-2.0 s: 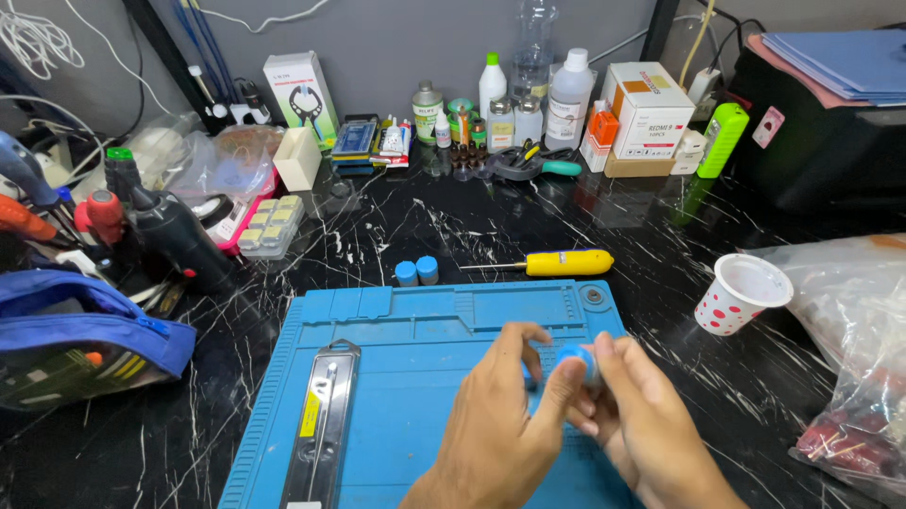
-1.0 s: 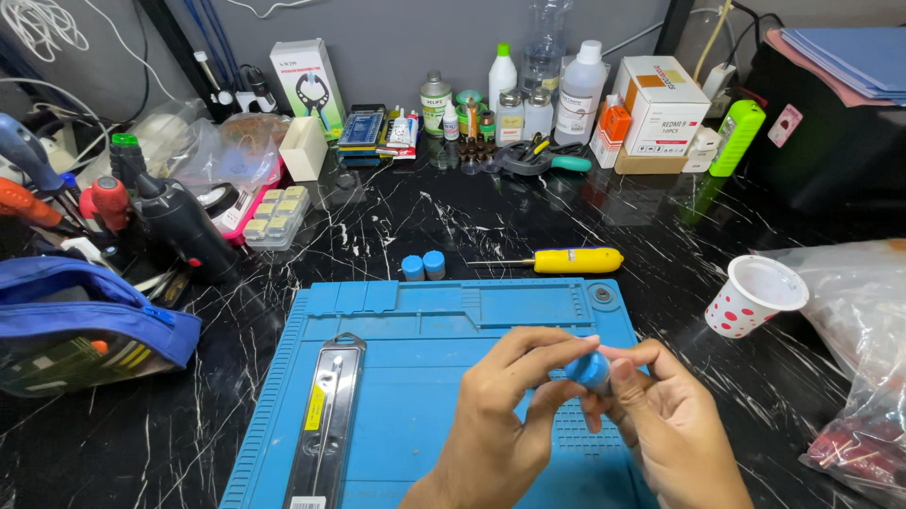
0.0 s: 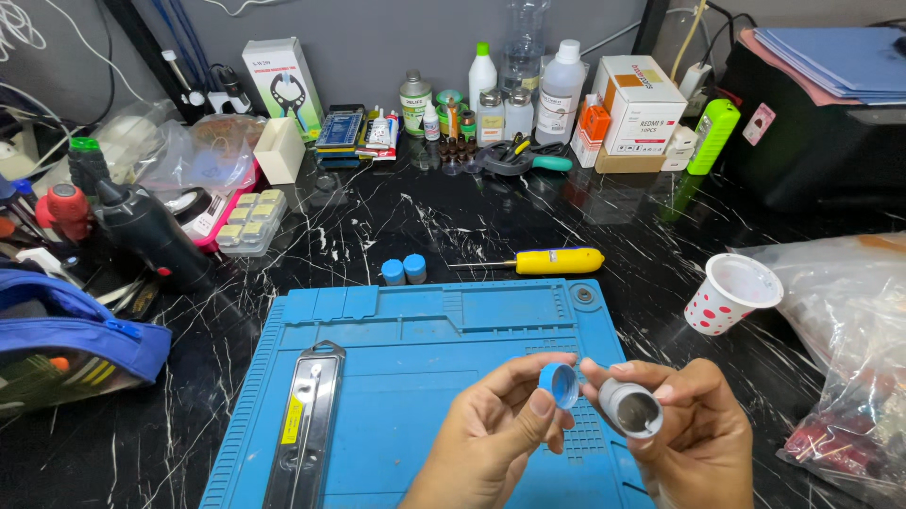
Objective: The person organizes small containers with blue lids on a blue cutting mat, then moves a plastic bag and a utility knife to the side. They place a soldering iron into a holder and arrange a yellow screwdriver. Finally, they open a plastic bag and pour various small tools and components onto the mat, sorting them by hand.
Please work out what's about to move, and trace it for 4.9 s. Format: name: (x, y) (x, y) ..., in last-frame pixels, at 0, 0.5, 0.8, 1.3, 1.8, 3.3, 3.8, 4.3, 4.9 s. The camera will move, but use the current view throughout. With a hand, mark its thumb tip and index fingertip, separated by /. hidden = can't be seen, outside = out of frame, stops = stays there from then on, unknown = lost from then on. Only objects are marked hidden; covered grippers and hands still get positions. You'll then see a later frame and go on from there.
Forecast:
small grey container with blue lid: (630, 409) (603, 411) (593, 427) (600, 418) (591, 417) (593, 394) (588, 384) (579, 386) (565, 386)
blue screw lid: (558, 385) (575, 408) (577, 424) (574, 415) (566, 418) (570, 390) (573, 383) (567, 386) (550, 378)
left hand: (549, 395)/(568, 362) (559, 414)/(584, 378) (549, 418)/(589, 399) (545, 414)/(587, 391) (525, 413)/(572, 395) (540, 393)/(583, 370) (547, 380)/(591, 359) (547, 387)/(580, 366) (545, 388)/(557, 364)
right hand: (637, 437)/(661, 404) (596, 437)/(612, 401) (609, 419)/(593, 407) (589, 445)/(589, 391) (583, 438)/(572, 395) (589, 336)/(603, 436) (602, 374)/(574, 381) (589, 383)/(591, 394) (557, 346)/(587, 410)

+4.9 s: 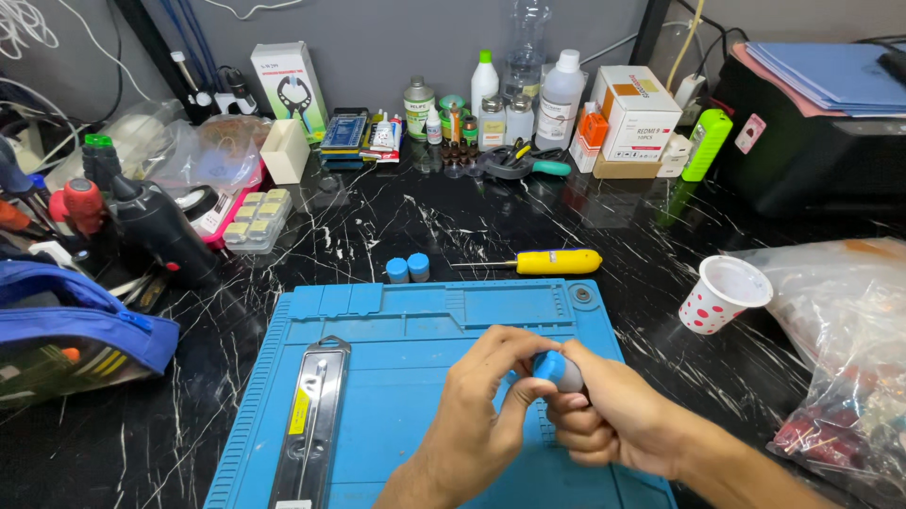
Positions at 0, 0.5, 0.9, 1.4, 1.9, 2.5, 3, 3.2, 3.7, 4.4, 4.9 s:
small grey container with blue lid: (563, 375) (517, 367) (483, 256) (441, 202) (424, 160) (430, 147) stops
blue screw lid: (549, 368) (515, 363) (487, 251) (440, 199) (423, 158) (429, 143) stops
small grey container with blue lid: hidden (434, 371) (433, 254) (408, 204) (415, 158) (414, 149) stops
left hand: (545, 373)/(557, 351) (461, 352)/(468, 336) (426, 278)/(442, 232) (405, 211)/(408, 191) (413, 166)/(413, 145) (408, 163)/(411, 144) (409, 148)/(406, 130) (407, 160)/(403, 142) (419, 163)/(429, 135) (412, 160)/(426, 131) (420, 171)/(428, 141)
right hand: (556, 339)/(584, 399) (516, 384)/(511, 355) (480, 271)/(481, 243) (446, 212)/(441, 191) (424, 169)/(426, 157) (431, 151)/(432, 139) (447, 144)/(446, 135) (459, 160)/(460, 148) (460, 143)/(458, 135) (449, 126)/(444, 117) (432, 118)/(437, 105)

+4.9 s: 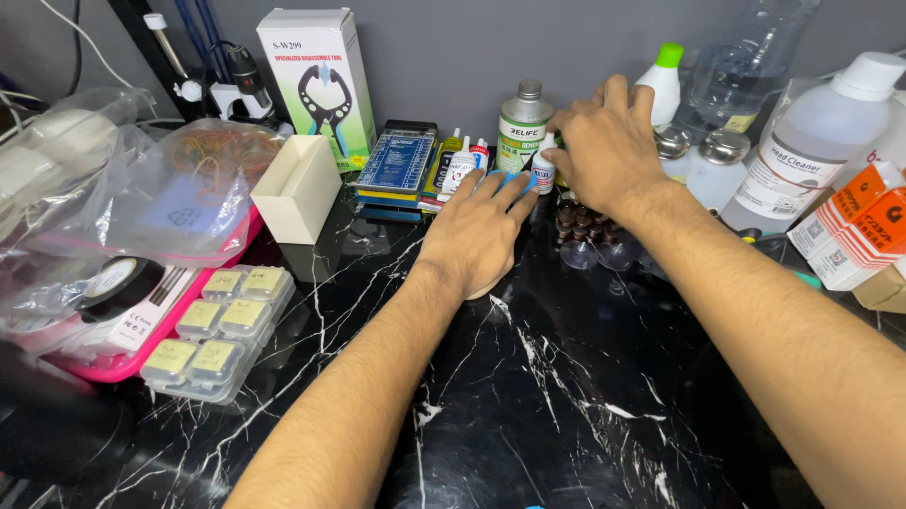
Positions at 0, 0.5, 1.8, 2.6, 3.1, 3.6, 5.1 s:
left hand: (514, 240)/(534, 191) (510, 233)/(533, 185) (455, 337)/(464, 315) unknown
right hand: (548, 154)/(557, 131) (546, 152)/(560, 155) (630, 328)/(592, 300) unknown

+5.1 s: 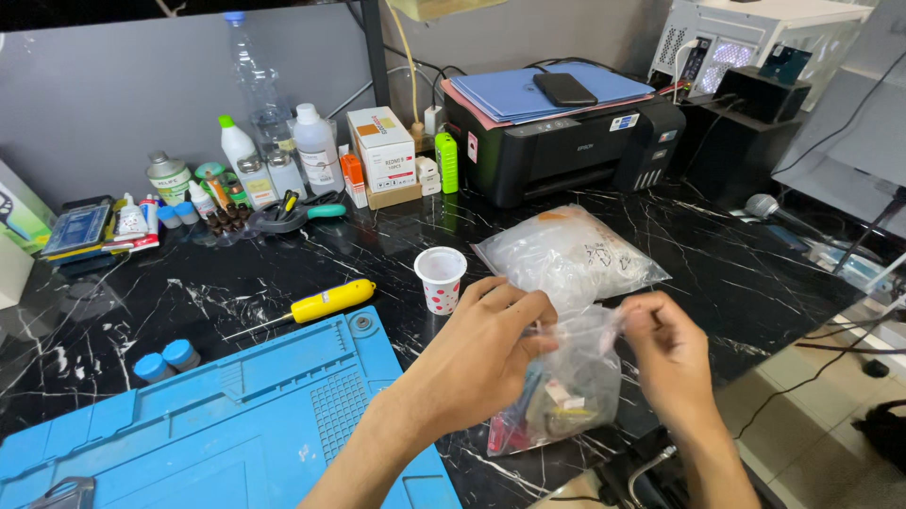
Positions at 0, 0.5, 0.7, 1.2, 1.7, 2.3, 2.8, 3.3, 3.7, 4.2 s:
large zip bag with white contents: (569, 256) (570, 245) (578, 233) (411, 281) outside outside outside outside hidden outside
clear bag of small tools and parts: (559, 385) (548, 387) (546, 386) (470, 436) hidden hidden hidden hidden hidden hidden
left hand: (531, 342)/(547, 329) (543, 339)/(524, 339) (541, 333)/(525, 297) (368, 400)/(293, 229) outside outside outside outside unknown
right hand: (631, 309)/(613, 320) (584, 296)/(556, 254) (617, 252)/(607, 235) (485, 270)/(467, 249) (48, 343)/(61, 302) outside outside outside unknown

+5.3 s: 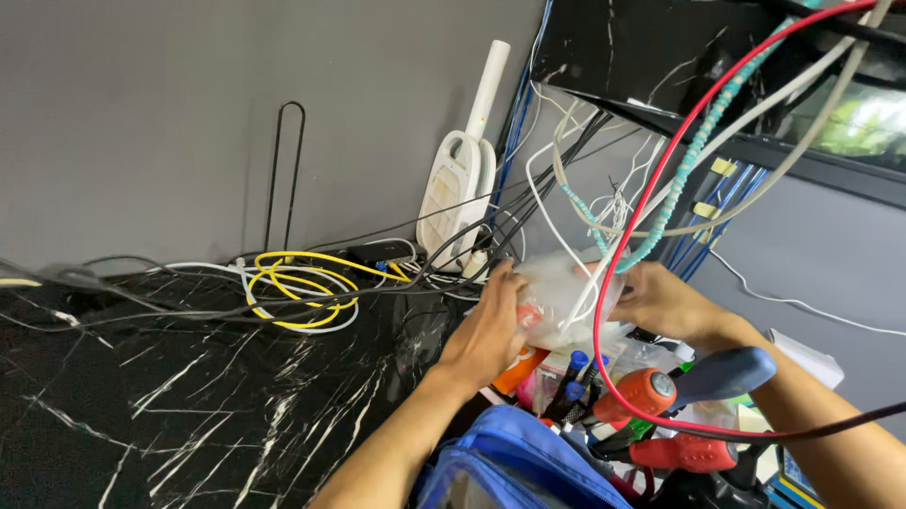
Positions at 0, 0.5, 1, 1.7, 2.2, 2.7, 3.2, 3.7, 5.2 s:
large zip bag with white contents: (563, 297) (552, 293) (561, 300) (550, 295) (539, 289) (539, 290) (530, 290) (531, 298) (525, 279)
blue zip pouch with clear side: (517, 467) (517, 467) (517, 467) (517, 467) (517, 467) (517, 467) (517, 467) (517, 467) outside
left hand: (520, 331)/(522, 283) (533, 316)/(520, 264) (521, 334)/(513, 278) (509, 333)/(511, 311) (508, 339)/(516, 293) (505, 336)/(496, 302) (512, 349)/(494, 326) (517, 342)/(507, 327) outside
right hand: (580, 321)/(572, 274) (586, 299)/(588, 254) (610, 378)/(581, 336) (599, 309)/(599, 303) (610, 339)/(604, 310) (625, 347)/(610, 299) (616, 347)/(607, 302) (662, 381)/(649, 317) outside

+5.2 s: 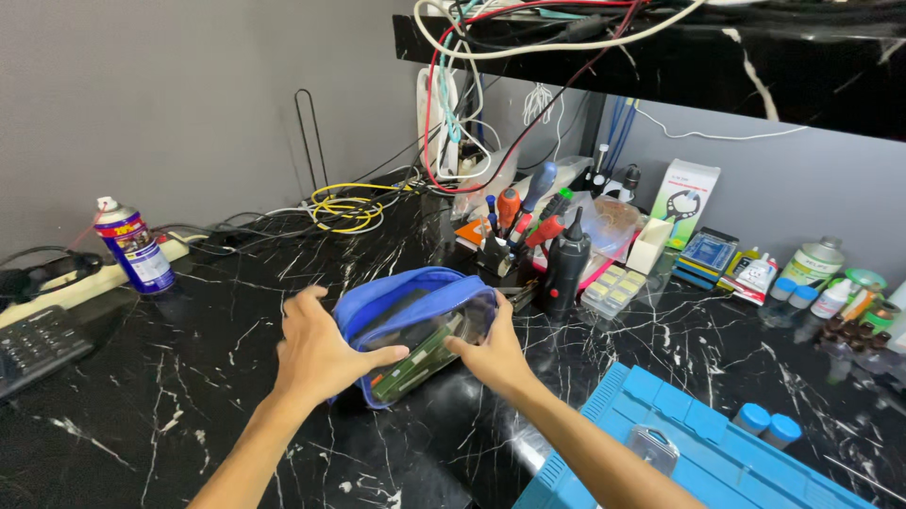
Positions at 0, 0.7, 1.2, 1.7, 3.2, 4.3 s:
blue zip pouch with clear side: (415, 332) (395, 263) (425, 244) stops
utility knife case with yellow label: (651, 452) (651, 452) (651, 452) (651, 452) (677, 492) (704, 424)
left hand: (404, 355)/(323, 292) (395, 300)/(354, 282) (423, 274)/(390, 252) (435, 300)/(369, 271) outside/(719, 473) (598, 286)/(556, 264)
right hand: (440, 336)/(488, 290) (396, 328)/(423, 292) (431, 309)/(457, 283) (439, 346)/(455, 314) (773, 483)/(760, 441) (778, 426)/(768, 412)

